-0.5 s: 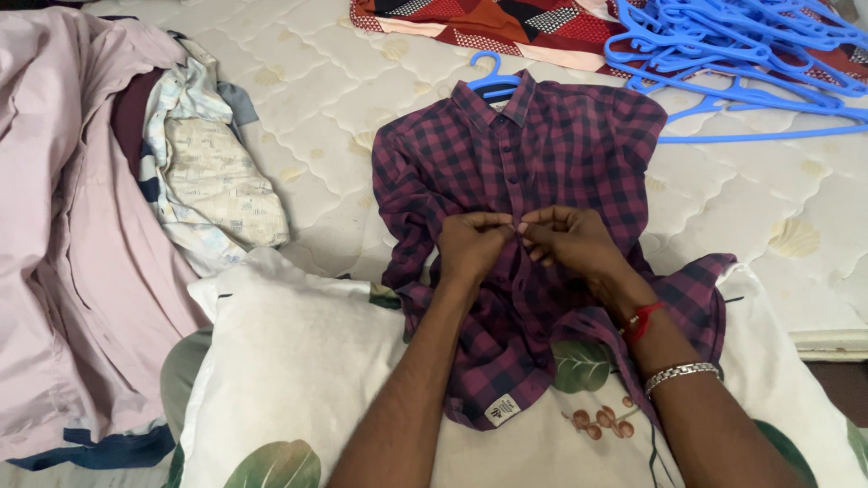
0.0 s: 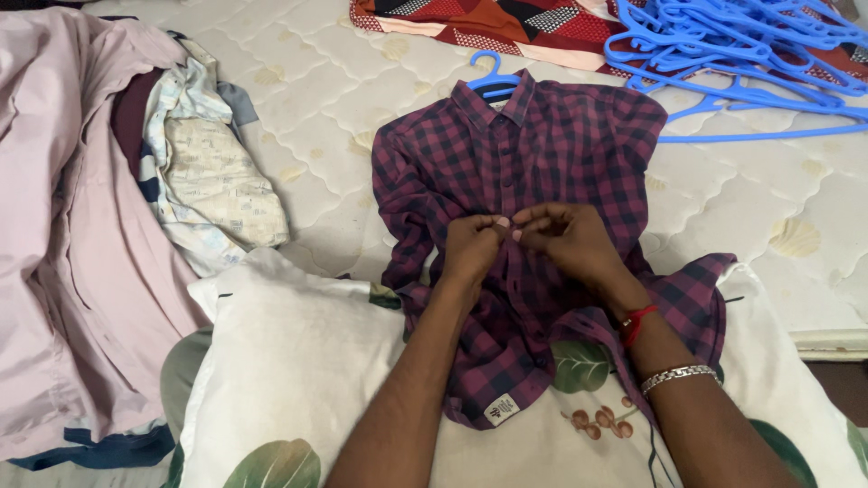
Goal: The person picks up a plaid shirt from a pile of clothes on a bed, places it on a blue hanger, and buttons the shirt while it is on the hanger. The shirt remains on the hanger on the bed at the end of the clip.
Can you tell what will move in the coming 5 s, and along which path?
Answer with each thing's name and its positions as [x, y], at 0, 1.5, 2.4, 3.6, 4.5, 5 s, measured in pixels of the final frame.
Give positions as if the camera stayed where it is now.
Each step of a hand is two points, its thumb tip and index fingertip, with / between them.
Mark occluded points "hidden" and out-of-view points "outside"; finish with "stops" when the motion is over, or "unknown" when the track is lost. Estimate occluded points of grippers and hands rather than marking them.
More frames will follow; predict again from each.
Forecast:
left hand: [506, 220]/[510, 221] [511, 215]/[496, 198] [529, 249]/[509, 221] [527, 239]/[503, 206] [522, 241]/[521, 223] [526, 242]/[515, 212]
right hand: [518, 237]/[518, 222] [533, 214]/[532, 215] [549, 199]/[549, 202] [562, 246]/[556, 219] [543, 246]/[542, 223] [540, 244]/[544, 223]

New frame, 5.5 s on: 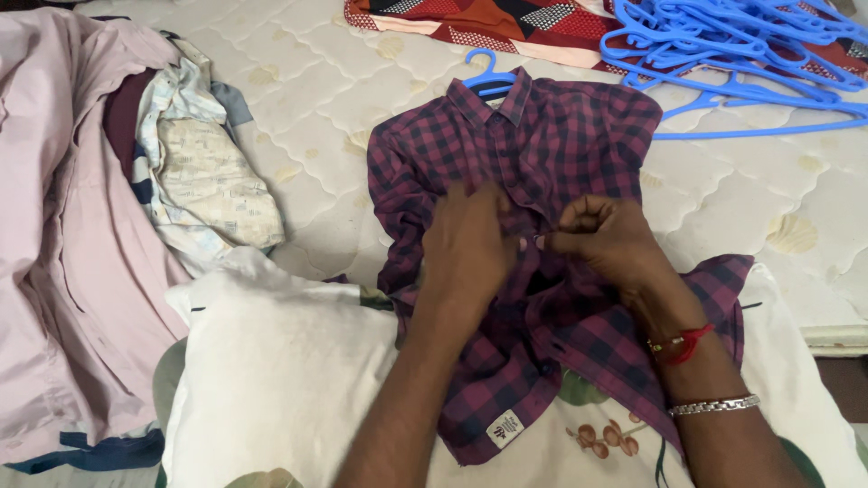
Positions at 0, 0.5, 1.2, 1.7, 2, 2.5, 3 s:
left hand: [524, 232]/[505, 205] [540, 237]/[525, 239] [534, 255]/[517, 264] [536, 249]/[505, 272] [533, 252]/[519, 268] [530, 249]/[519, 260] [547, 236]/[542, 237]
right hand: [546, 243]/[562, 232] [552, 249]/[555, 223] [566, 252]/[569, 250] [558, 253]/[551, 249] [558, 257]/[553, 250] [558, 258]/[551, 249] [548, 240]/[546, 243]

